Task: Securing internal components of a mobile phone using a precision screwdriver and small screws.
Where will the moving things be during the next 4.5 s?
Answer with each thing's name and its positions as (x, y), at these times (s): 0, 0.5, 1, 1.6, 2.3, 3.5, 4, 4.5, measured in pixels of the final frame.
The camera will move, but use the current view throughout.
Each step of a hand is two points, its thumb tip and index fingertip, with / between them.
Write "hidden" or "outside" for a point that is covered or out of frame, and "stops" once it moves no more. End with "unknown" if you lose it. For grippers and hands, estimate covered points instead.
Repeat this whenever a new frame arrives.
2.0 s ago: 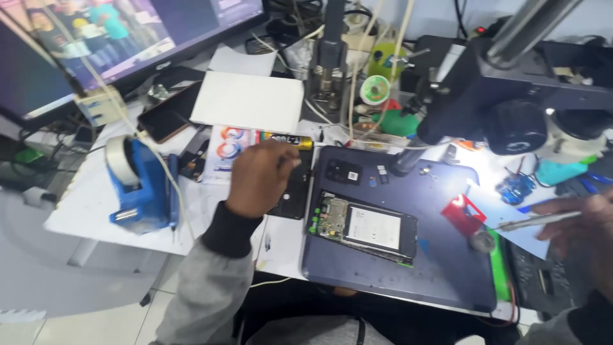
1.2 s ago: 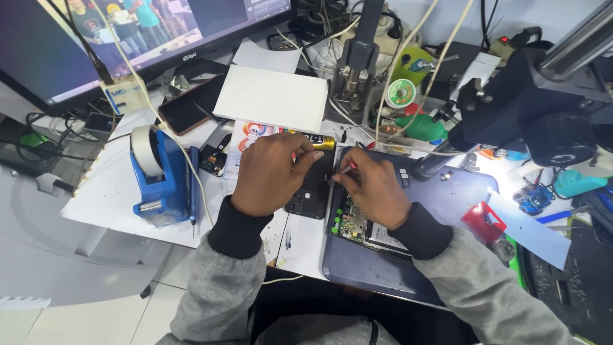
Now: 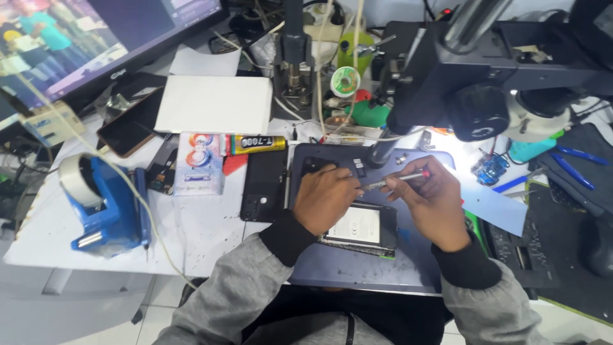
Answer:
silver precision screwdriver with red cap: (395, 180) (409, 171) (393, 182) (394, 180) (391, 189) (423, 196) (409, 201) (396, 199)
left hand: (359, 190)/(360, 183) (354, 187)/(355, 189) (341, 182)/(339, 180) (340, 215)/(334, 202) (349, 200)/(350, 197) (387, 242)/(374, 222) (390, 272)/(388, 236) (394, 275)/(389, 235)
right hand: (389, 181)/(400, 176) (404, 169)/(414, 165) (386, 184)/(398, 178) (390, 182)/(400, 176) (387, 187)/(397, 183) (420, 200)/(425, 193) (404, 205)/(409, 201) (398, 186)/(391, 174)

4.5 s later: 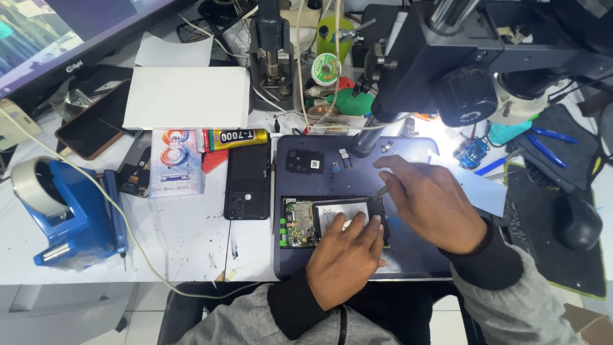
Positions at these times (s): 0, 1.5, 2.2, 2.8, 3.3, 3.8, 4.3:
silver precision screwdriver with red cap: (385, 190) (382, 183) (385, 182) (430, 204) (425, 216) stops
left hand: (385, 265)/(379, 226) (386, 269)/(380, 226) (390, 279)/(381, 229) (382, 260)/(385, 230) stops
right hand: (386, 176)/(379, 164) (368, 187)/(386, 181) (372, 183)/(387, 181) (422, 206)/(438, 207) (416, 218)/(433, 217) stops

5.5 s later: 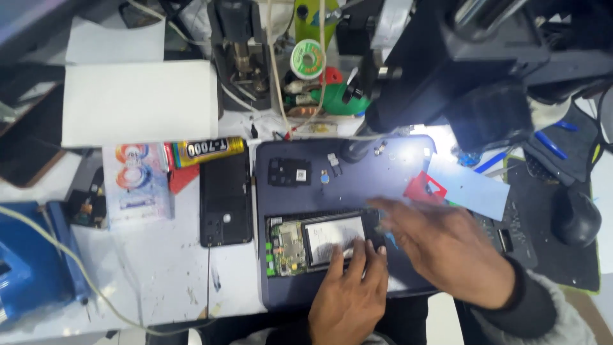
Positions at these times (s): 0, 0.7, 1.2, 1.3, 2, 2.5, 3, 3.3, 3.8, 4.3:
silver precision screwdriver with red cap: (381, 216) (393, 230) (393, 229) (386, 224) (355, 202) (422, 219) (439, 255) stops
left hand: (378, 280)/(381, 252) (378, 307)/(379, 258) (384, 305)/(385, 258) (386, 301)/(385, 259) (381, 287)/(381, 261) (383, 290)/(381, 257) (385, 287)/(379, 267) stops
right hand: (384, 233)/(371, 205) (390, 237)/(390, 213) (400, 239)/(386, 207) (390, 238)/(389, 212) (345, 208)/(359, 199) (410, 219)/(427, 222) (431, 253)/(446, 255) stops

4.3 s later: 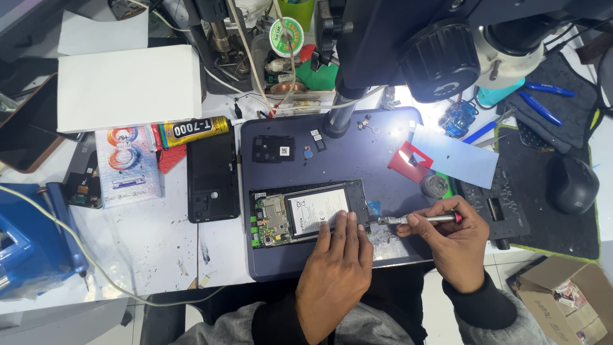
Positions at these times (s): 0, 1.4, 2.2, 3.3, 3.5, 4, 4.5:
silver precision screwdriver with red cap: (420, 219) (369, 218) (373, 220) (351, 175) (342, 175) (335, 165) (373, 168)
left hand: (365, 251)/(360, 229) (365, 250)/(360, 229) (366, 251)/(360, 229) (364, 249)/(356, 228) (364, 247)/(357, 232) (363, 247)/(356, 231) (361, 233)/(340, 221)
right hand: (411, 218)/(425, 217) (374, 217)/(373, 196) (381, 218)/(371, 183) (335, 179)/(351, 172) (327, 177)/(343, 172) (326, 167)/(344, 160) (369, 168)/(386, 170)

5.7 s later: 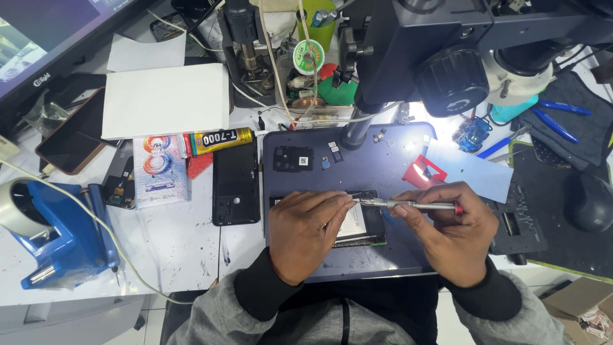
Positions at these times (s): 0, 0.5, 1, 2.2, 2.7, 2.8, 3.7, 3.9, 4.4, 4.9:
silver precision screwdriver with red cap: (412, 204) (398, 214) (408, 213) (374, 213) (377, 213) (376, 215) (407, 215) (406, 215) (408, 215) (396, 190)
left hand: (352, 204)/(351, 198) (349, 204)/(344, 204) (361, 246)/(358, 250) (348, 230)/(336, 241) (335, 227)/(332, 241) (343, 227)/(331, 240) (347, 206)/(346, 201) (351, 206)/(346, 201) (365, 214)/(353, 198) (378, 264)/(374, 222)
right hand: (396, 207)/(420, 204) (389, 218)/(409, 218) (406, 218)/(409, 212) (377, 210)/(372, 192) (390, 213)/(370, 184) (378, 209)/(370, 188) (398, 218)/(409, 211) (396, 218)/(411, 211) (400, 218)/(411, 215) (398, 198)/(400, 193)

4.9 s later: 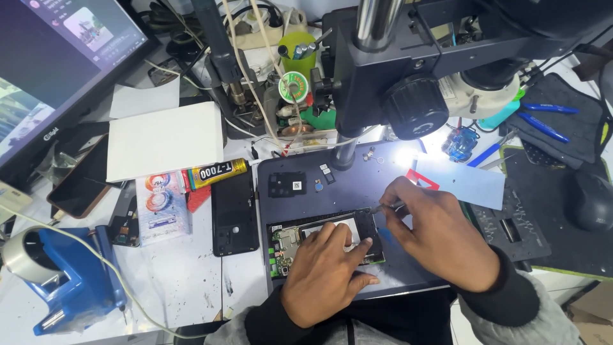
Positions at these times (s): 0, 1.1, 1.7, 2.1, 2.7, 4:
silver precision screwdriver with red cap: (386, 207) (375, 206) (362, 194) (367, 198) (344, 191) (416, 224)
right hand: (389, 214)/(389, 209) (386, 200)/(367, 180) (357, 197)/(369, 192) (355, 199)/(369, 194) (340, 195)/(347, 189) (411, 228)/(423, 225)

